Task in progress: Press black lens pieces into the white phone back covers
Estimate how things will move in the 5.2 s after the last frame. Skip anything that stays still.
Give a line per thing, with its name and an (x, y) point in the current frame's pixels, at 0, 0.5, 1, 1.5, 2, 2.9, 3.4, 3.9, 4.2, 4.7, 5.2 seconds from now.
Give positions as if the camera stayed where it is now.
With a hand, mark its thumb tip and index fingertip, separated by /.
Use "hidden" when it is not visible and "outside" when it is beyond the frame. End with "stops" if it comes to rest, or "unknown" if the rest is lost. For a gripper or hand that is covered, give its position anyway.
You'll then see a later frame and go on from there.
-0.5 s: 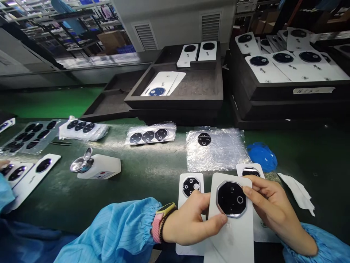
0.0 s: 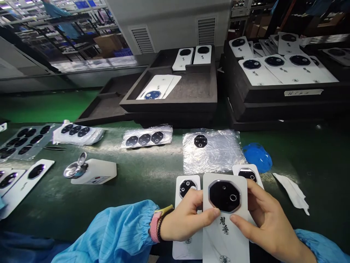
white phone back cover: (225, 223) (229, 216) (217, 207) (220, 217) stops
black lens piece: (200, 141) (200, 141) (200, 141) (199, 142) (199, 141) (202, 183) (204, 191) (202, 184) (198, 193) stops
left hand: (224, 208)/(229, 215) (222, 201)/(209, 222) outside/(230, 244) unknown
right hand: (229, 210)/(222, 180) (232, 178)/(223, 176) (240, 167)/(232, 161) (203, 147)/(197, 139) (196, 144)/(194, 136) (208, 178)/(204, 172) (205, 181)/(205, 185) (203, 175)/(202, 176) (200, 183)/(195, 186) stops

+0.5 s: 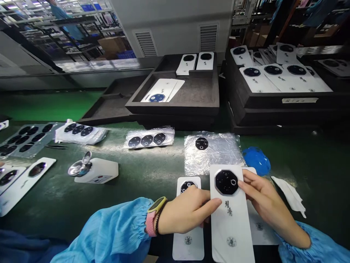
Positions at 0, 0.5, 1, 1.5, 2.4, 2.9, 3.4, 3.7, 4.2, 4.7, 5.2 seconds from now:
white phone back cover: (230, 215) (219, 207) (223, 215) stops
black lens piece: (201, 143) (201, 143) (201, 144) (200, 143) (204, 184) (206, 192) (203, 185) (199, 193) stops
left hand: (223, 201)/(210, 222) outside/(230, 243) unknown
right hand: (233, 180)/(224, 177) (240, 169)/(233, 163) (205, 149)/(199, 141) (198, 146)/(196, 138) (210, 179)/(205, 173) (207, 182)/(206, 185) (205, 176)/(204, 177) (201, 184)/(197, 187) (202, 185)/(198, 188) stops

